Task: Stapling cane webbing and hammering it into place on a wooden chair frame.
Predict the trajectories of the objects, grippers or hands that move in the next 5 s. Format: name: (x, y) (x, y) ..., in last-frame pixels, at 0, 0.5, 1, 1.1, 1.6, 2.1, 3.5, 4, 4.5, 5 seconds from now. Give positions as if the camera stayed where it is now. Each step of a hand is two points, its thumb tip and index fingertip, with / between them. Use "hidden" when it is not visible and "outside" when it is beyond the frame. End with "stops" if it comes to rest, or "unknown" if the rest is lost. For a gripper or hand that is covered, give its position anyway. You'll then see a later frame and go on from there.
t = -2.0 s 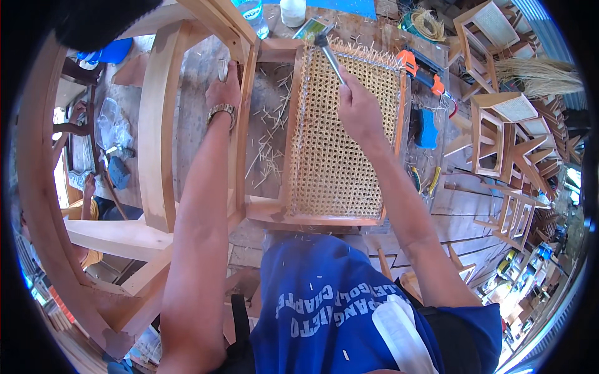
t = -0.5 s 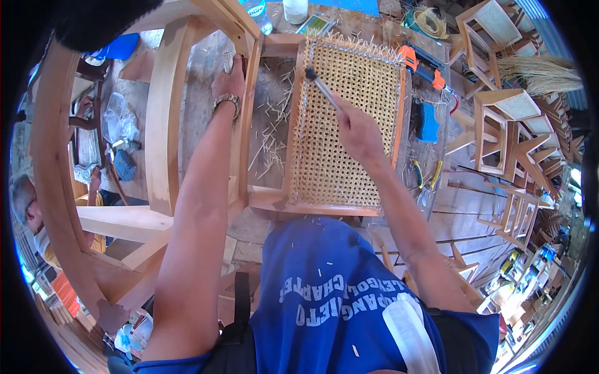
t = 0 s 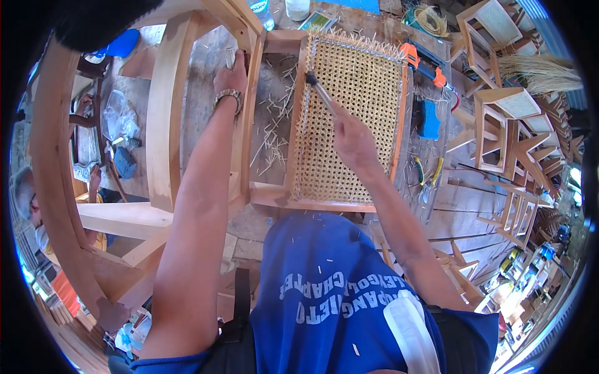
metal-handled hammer: (324, 97) (324, 111) (324, 119) (328, 116) (328, 128) (327, 129) (409, 193) (402, 205) stops
orange pneumatic staple gun: (423, 65) (423, 65) (423, 65) (423, 65) (423, 65) (423, 65) (423, 65) (423, 65) (419, 59) (429, 88)
right hand: (336, 122)/(335, 99) (339, 137)/(335, 116) (337, 143)/(336, 124) (338, 146)/(337, 127) (336, 156)/(336, 138) (339, 158)/(339, 140) (405, 209)/(410, 208) (429, 121)/(437, 107) (429, 72)/(429, 59) (439, 101)/(441, 90)

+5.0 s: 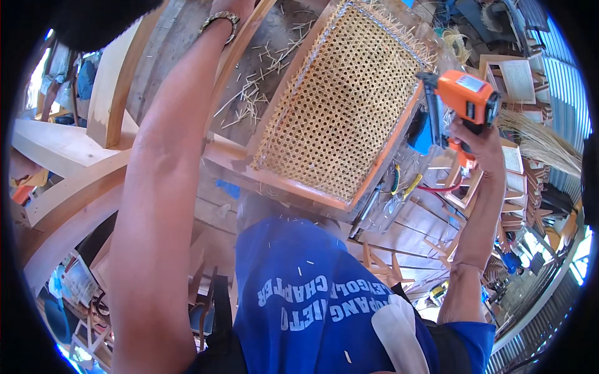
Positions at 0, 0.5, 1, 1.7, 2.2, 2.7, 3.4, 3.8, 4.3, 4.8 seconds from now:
orange pneumatic staple gun: (461, 105) (395, 100) (365, 128) (324, 95) (322, 95) (336, 98) (325, 98) (320, 100) (321, 107) (321, 106)
right hand: (453, 122)/(458, 113) (391, 130)/(394, 107) (368, 155)/(365, 136) (345, 123)/(342, 103) (343, 119)/(340, 101) (353, 125)/(347, 106) (345, 125)/(341, 108) (341, 124)/(340, 112) (342, 129)/(342, 117) (342, 131)/(338, 113)

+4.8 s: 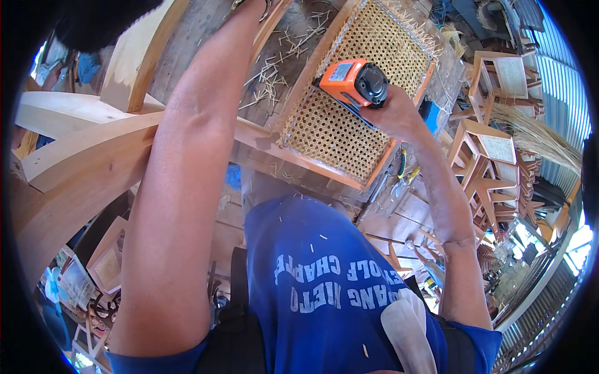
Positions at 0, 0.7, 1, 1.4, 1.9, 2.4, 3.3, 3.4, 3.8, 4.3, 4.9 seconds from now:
orange pneumatic staple gun: (354, 85) (348, 91) (346, 92) (345, 95) (347, 96) (344, 100) (343, 110) (341, 110) (340, 110) (342, 107) (340, 113)
right hand: (362, 112)/(356, 96) (362, 119)/(354, 104) (363, 119)/(355, 105) (358, 122)/(352, 108) (357, 123)/(351, 109) (356, 127)/(351, 116) (353, 136)/(349, 122) (353, 137)/(347, 123) (353, 137)/(345, 122) (351, 134)/(346, 120) (349, 140)/(346, 130)

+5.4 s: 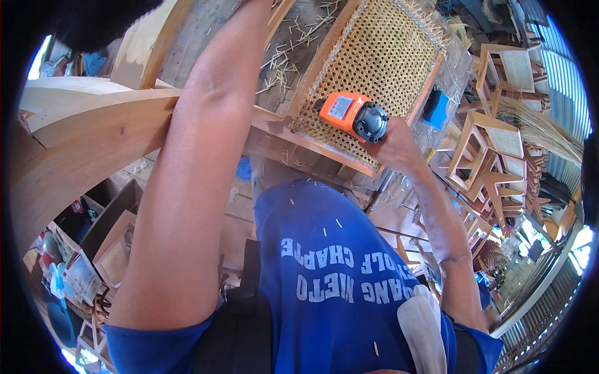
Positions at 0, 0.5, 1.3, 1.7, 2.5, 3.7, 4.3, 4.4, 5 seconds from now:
metal-handled hammer: (381, 187) (381, 187) (381, 187) (381, 187) (381, 187) (328, 140) (327, 136) (315, 137) (320, 128)
orange pneumatic staple gun: (353, 117) (353, 116) (395, 148) (466, 128) (450, 70) stops
right hand: (367, 144)/(358, 125) (362, 141)/(354, 121) (381, 167)/(385, 129) (457, 134)/(463, 124) (423, 132)/(423, 132) (325, 167)/(334, 155) (321, 170)/(331, 151) (320, 170)/(330, 151) (323, 163)/(333, 143)

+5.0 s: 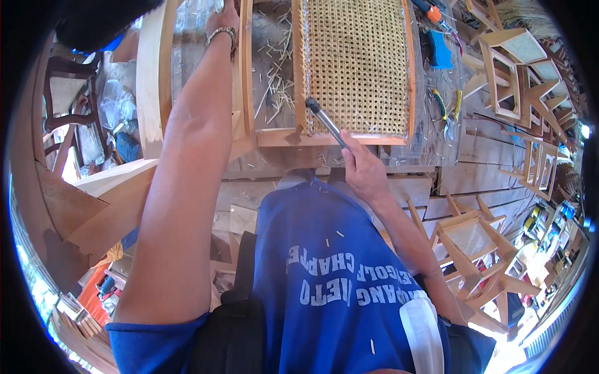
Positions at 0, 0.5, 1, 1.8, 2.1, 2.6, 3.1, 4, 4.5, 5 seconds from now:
metal-handled hammer: (328, 124) (340, 88) (325, 69) (328, 19) (334, 15) (327, 7) (363, 0) (372, 43) (371, 26) outside
white-handled chisel: (218, 6) (219, 8) (219, 8) (214, 18) (214, 17) (214, 22) (200, 12) outside outside outside
left hand: (232, 1)/(217, 17) outside/(217, 21) outside/(221, 24) (224, 6)/(213, 27) (226, 4)/(209, 27) (222, 14)/(215, 30) (210, 8)/(200, 14) outside outside outside
right hand: (347, 153)/(347, 132) (350, 121)/(350, 99) (345, 96)/(347, 75) (348, 48)/(344, 29) (352, 46)/(347, 28) (345, 27)/(340, 14) (371, 23)/(368, 23) (383, 66)/(378, 67) (384, 49)/(378, 51) outside

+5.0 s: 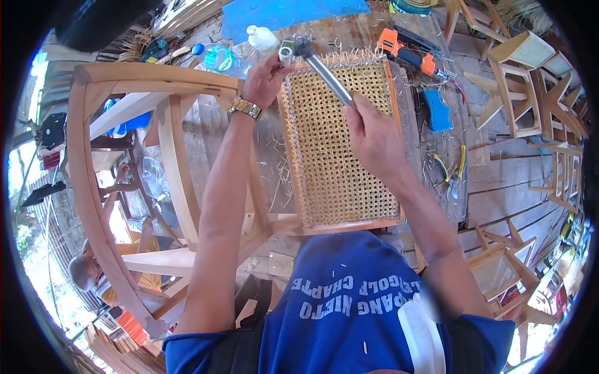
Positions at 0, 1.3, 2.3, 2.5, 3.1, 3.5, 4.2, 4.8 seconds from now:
metal-handled hammer: (329, 79) (304, 86) (307, 85) (327, 88) (323, 53) (321, 67) (353, 76) (308, 79)
white-handled chisel: (285, 58) (224, 137) (241, 78) (262, 66) (274, 64) (279, 62) (271, 70) (276, 69)
left hand: (293, 65)/(290, 55) (231, 135)/(226, 128) (254, 79)/(248, 73) (269, 67)/(266, 62) (281, 72)/(278, 64) (286, 73)/(283, 63) (278, 75)/(277, 69) (281, 78)/(277, 69)
right hand: (349, 108)/(351, 87) (324, 105)/(319, 91) (325, 108)/(319, 89) (340, 113)/(337, 94) (345, 99)/(338, 73) (338, 115)/(334, 86) (374, 120)/(373, 91) (343, 125)/(336, 101)

